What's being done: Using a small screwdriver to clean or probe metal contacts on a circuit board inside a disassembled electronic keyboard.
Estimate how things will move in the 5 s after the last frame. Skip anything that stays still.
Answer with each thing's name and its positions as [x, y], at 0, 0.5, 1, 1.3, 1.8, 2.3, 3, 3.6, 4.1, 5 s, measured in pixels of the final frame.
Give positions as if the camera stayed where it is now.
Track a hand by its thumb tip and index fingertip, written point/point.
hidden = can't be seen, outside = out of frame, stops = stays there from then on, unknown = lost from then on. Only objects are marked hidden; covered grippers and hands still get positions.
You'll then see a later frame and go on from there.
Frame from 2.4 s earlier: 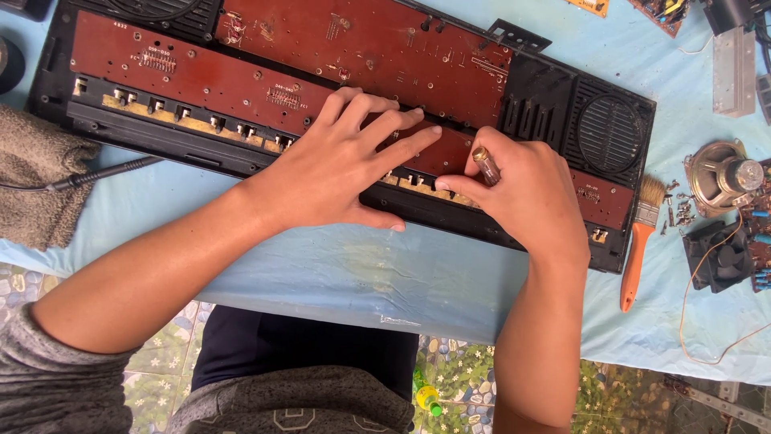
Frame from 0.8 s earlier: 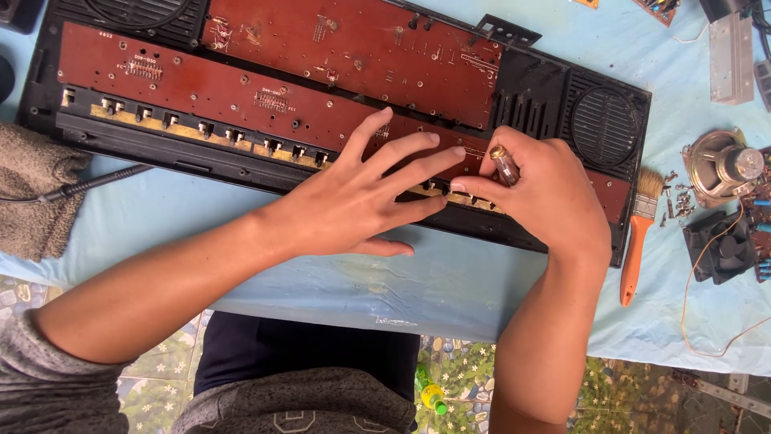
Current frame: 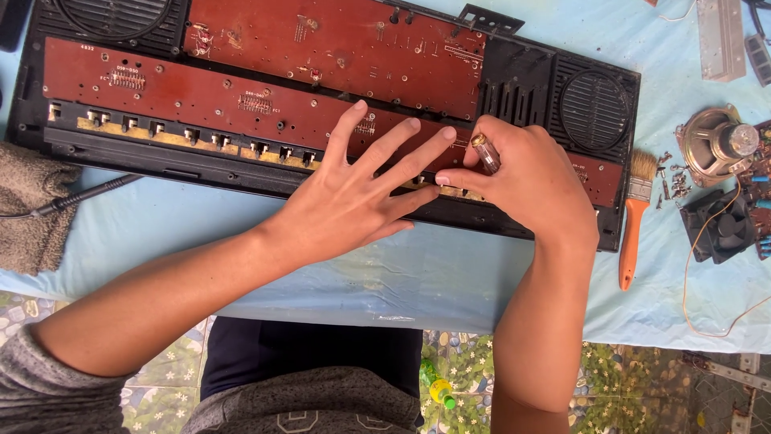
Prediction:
small clear-handled screwdriver: [487, 156] [487, 156] [490, 153] [491, 149] [488, 151] [469, 173] [463, 176] [471, 176] [486, 173] [468, 178]
left hand: [409, 220]/[436, 174] [408, 222]/[447, 168] [412, 207]/[423, 187] [404, 219]/[433, 184] [408, 223]/[435, 180] [401, 222]/[412, 124] [396, 221]/[408, 132] [394, 221]/[403, 134] stops
right hand: [441, 178]/[484, 170] [441, 176]/[483, 174] [454, 158]/[489, 168] [458, 144]/[493, 163] [451, 147]/[482, 162] [431, 188]/[446, 175] [440, 189]/[449, 176] [446, 191]/[457, 174] [445, 188]/[470, 177] [439, 191]/[454, 179]

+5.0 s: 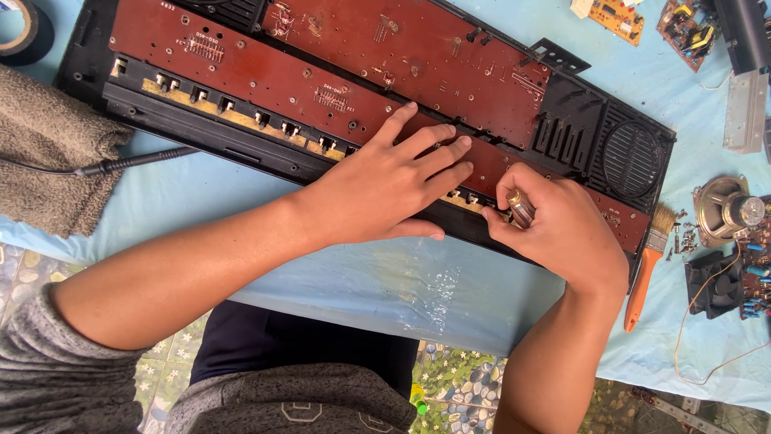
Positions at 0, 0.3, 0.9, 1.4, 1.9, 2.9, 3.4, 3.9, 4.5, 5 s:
small clear-handled screwdriver: [520, 210] [521, 209] [624, 194] [568, 239] [550, 240] [542, 240] [540, 238] [542, 244] [540, 242] [538, 238]
left hand: [442, 236]/[466, 162] [443, 237]/[464, 169] [439, 237]/[460, 170] [434, 242]/[473, 145] [434, 242]/[471, 147] [433, 242]/[470, 148] [433, 243]/[470, 148] [435, 242]/[469, 154] [470, 250]/[497, 214] [471, 240]/[510, 215]
right hand: [489, 216]/[507, 208] [483, 214]/[508, 210] [696, 163]/[640, 183] [605, 238]/[590, 249] [584, 231]/[578, 256] [548, 247]/[562, 243] [554, 249]/[560, 243] [552, 256]/[562, 247] [544, 249]/[563, 254] [531, 240]/[556, 238]

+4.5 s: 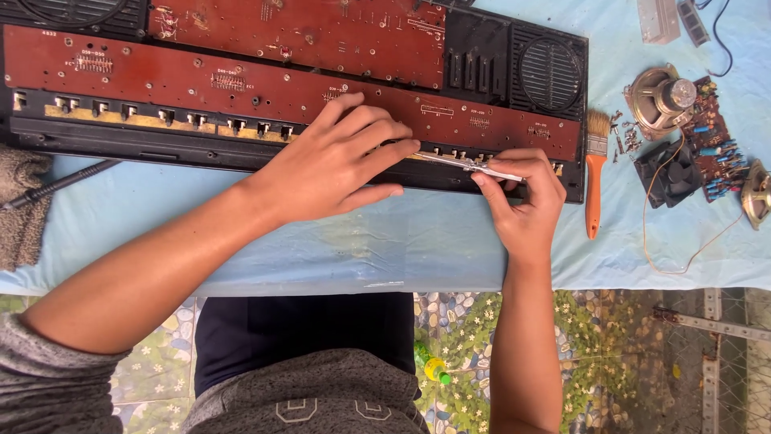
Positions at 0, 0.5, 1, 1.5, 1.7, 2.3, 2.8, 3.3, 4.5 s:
left hand: [401, 188]/[412, 145] [402, 180]/[426, 143] [402, 179]/[426, 136] [400, 177]/[424, 137] [399, 180]/[422, 137] [399, 179]/[422, 129] stops
right hand: [475, 172]/[493, 171] [461, 167]/[482, 157] [465, 166]/[477, 161] [465, 164]/[478, 162] [477, 169]/[487, 164] [473, 165]/[481, 164] [467, 165]/[476, 163] stops

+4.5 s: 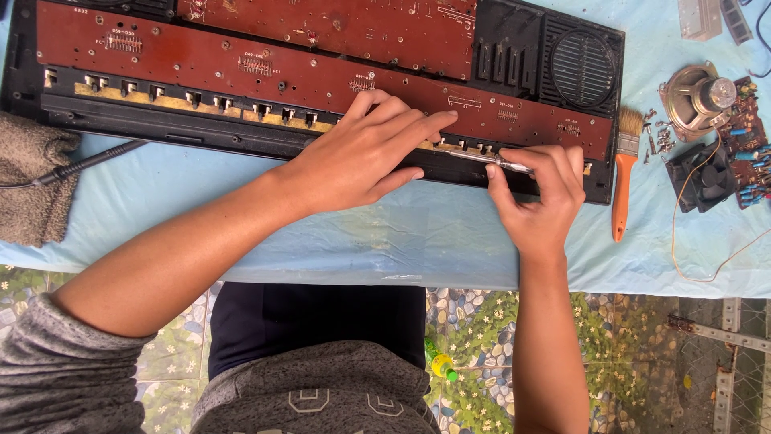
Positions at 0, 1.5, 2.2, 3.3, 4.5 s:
left hand: [425, 173]/[449, 117] [426, 159]/[454, 116] [426, 137]/[471, 115] [442, 133]/[471, 115] [415, 141]/[421, 142]

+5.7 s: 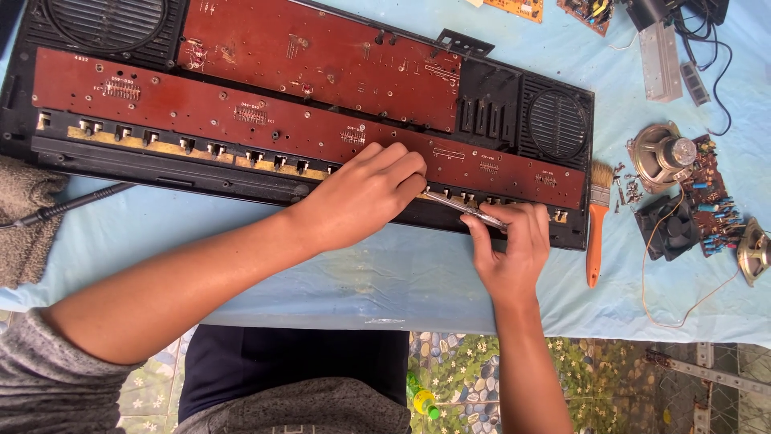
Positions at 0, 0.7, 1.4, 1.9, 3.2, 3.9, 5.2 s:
small clear-handled screwdriver: [470, 212] [472, 211] [470, 221] [465, 221] [480, 224] [531, 219] [542, 204]
left hand: [404, 179]/[408, 184] [402, 194]/[411, 195] [402, 196]/[412, 193] [403, 193]/[411, 194] [395, 189]/[416, 186] [400, 197]/[413, 197] unknown
right hand: [465, 213]/[486, 210] [465, 213]/[484, 210] [467, 222]/[479, 215] [478, 218]/[471, 221] [498, 217]/[492, 225] [561, 218]/[554, 220] [569, 217]/[566, 221]

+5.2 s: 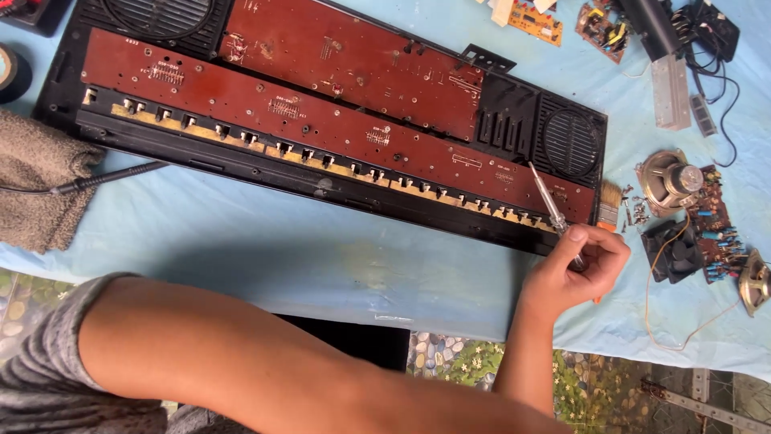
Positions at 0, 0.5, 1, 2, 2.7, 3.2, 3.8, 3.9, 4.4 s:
small clear-handled screwdriver: [557, 217] [556, 221] [558, 222] [567, 225] [559, 218] [538, 229] [532, 225] [535, 224] [507, 173]
right hand: [583, 231]/[579, 235] [582, 234]/[578, 238] [585, 236]/[581, 242] [594, 241]/[590, 242] [583, 234]/[585, 225] [573, 242]/[564, 230] [558, 233]/[547, 222] [560, 233]/[550, 223] [517, 164]/[540, 136]

